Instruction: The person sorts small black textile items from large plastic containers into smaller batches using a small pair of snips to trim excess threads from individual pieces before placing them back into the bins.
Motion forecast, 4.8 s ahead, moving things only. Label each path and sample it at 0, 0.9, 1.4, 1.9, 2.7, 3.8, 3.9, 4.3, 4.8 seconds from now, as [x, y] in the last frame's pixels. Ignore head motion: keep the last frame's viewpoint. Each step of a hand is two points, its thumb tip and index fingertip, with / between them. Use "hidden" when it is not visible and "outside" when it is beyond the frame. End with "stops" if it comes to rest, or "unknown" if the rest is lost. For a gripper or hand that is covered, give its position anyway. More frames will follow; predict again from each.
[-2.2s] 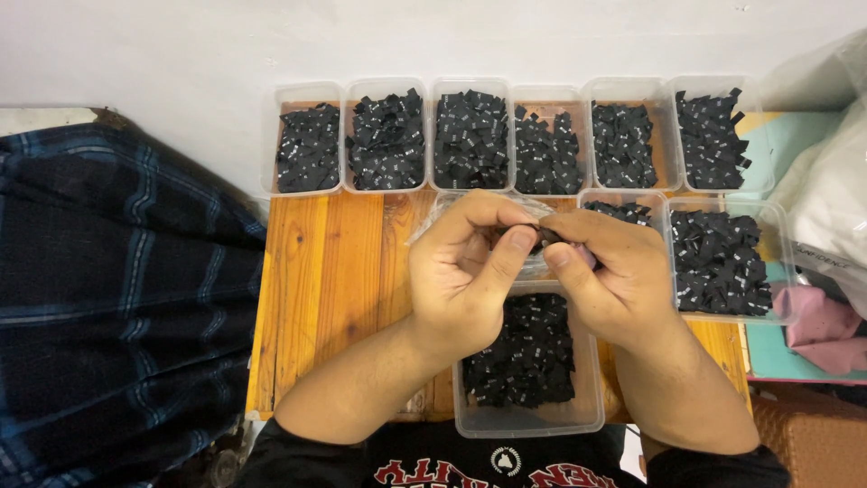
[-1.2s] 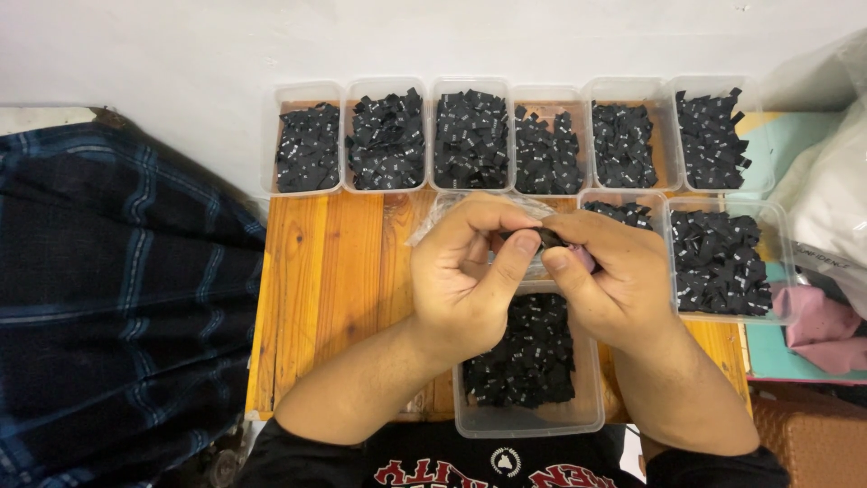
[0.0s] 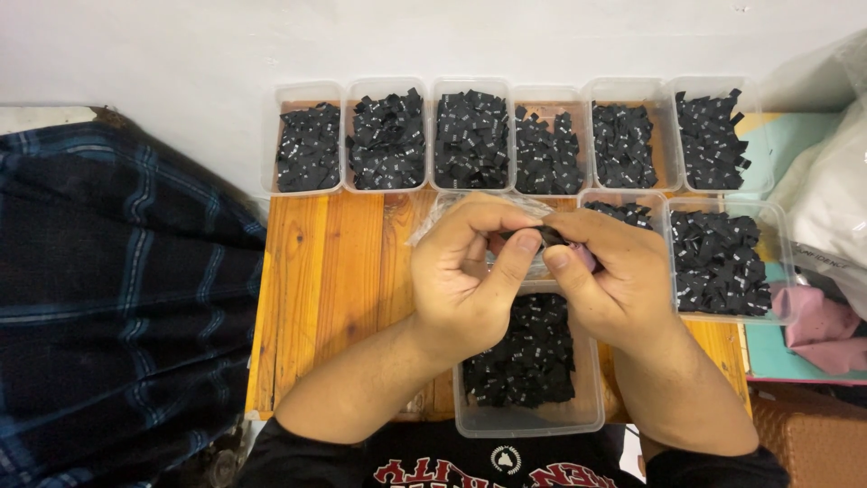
right hand: [554, 250]/[539, 228] [554, 246]/[537, 229] [556, 243]/[536, 234] [554, 248]/[534, 225] [554, 248]/[537, 236] [556, 249]/[542, 249] [556, 248]/[542, 252] [551, 250]/[535, 241] [550, 252]/[535, 250]

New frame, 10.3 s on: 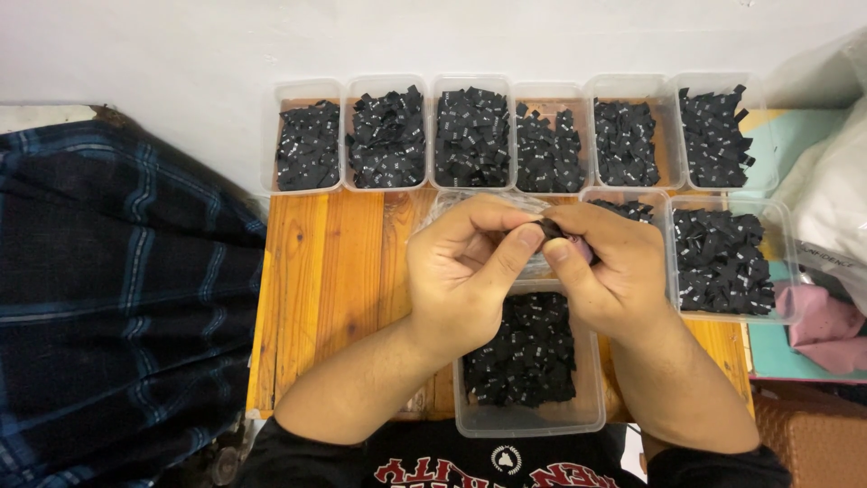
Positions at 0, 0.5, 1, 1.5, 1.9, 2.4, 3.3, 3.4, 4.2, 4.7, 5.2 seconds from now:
pink-handled thread snips: [577, 243] [578, 244] [574, 242] [617, 235] [637, 213] [750, 147] [760, 216] [762, 218] [705, 266] [598, 287] [606, 254]
small black fabric label: [540, 225] [541, 226] [528, 221] [549, 240] [564, 221] [682, 142] hidden hidden hidden hidden hidden
small black fabric label: hidden hidden hidden hidden hidden hidden hidden hidden hidden [536, 307] [549, 260]
left hand: [531, 233]/[531, 226] [533, 232]/[530, 224] [519, 224]/[526, 222] [558, 252]/[546, 187] [550, 239]/[549, 200] [478, 202]/[501, 183] [514, 292]/[521, 287] [514, 323]/[531, 317] [518, 330]/[513, 336] [536, 313]/[534, 297] [547, 271]/[543, 256]
right hand: [553, 241]/[539, 230] [556, 239]/[542, 237] [553, 237]/[544, 242] [572, 237]/[567, 227] [587, 212]/[588, 217] [704, 143]/[705, 147] [741, 206]/[740, 189] [737, 199]/[732, 185] [683, 246]/[653, 231] [557, 294]/[556, 277] [558, 251]/[557, 241]

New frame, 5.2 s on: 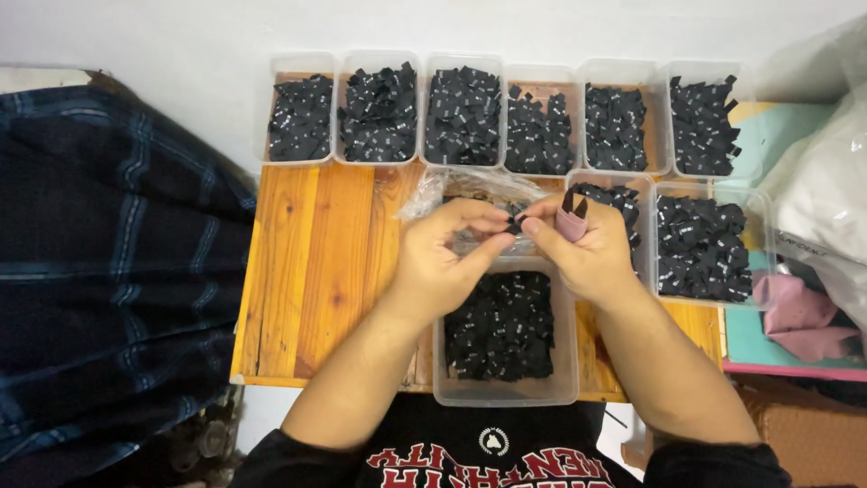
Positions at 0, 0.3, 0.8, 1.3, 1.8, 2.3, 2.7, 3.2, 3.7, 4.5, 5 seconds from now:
pink-handled thread snips: [572, 221] [569, 221] [568, 231] [565, 234] [551, 231] [529, 244] [530, 250] stops
small black fabric label: [516, 224] [512, 225] [513, 229] [506, 233] [494, 220] [487, 227] [494, 229] [494, 232] stops
left hand: [511, 232]/[508, 217] [502, 234]/[490, 210] [511, 234]/[510, 223] [516, 240]/[512, 212] [487, 221]/[490, 217] [485, 226]/[490, 219] [492, 230]/[495, 225] [494, 232]/[497, 226] stops
right hand: [527, 218]/[526, 208] [527, 219]/[524, 217] [523, 228]/[525, 223] [519, 230]/[523, 227] [555, 233]/[518, 217] [525, 245]/[516, 238] [522, 248]/[511, 241] [521, 252]/[512, 245] stops

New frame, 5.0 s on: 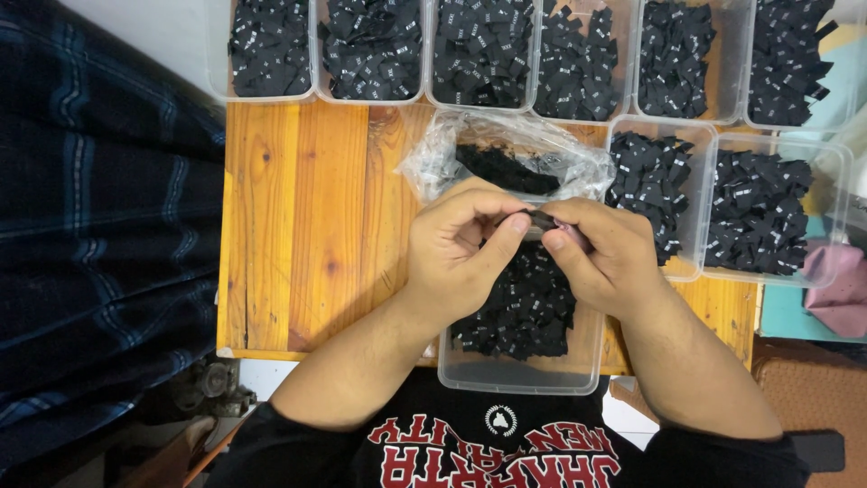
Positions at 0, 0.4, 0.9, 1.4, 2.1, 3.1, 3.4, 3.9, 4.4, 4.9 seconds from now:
right hand: [548, 226]/[537, 220] [548, 224]/[537, 221] [550, 223]/[542, 223] [550, 226]/[543, 218] [551, 222]/[543, 219] [552, 226]/[541, 218] [552, 230]/[544, 221] [538, 235]/[546, 204] [561, 223]/[542, 210] [554, 229]/[545, 223]

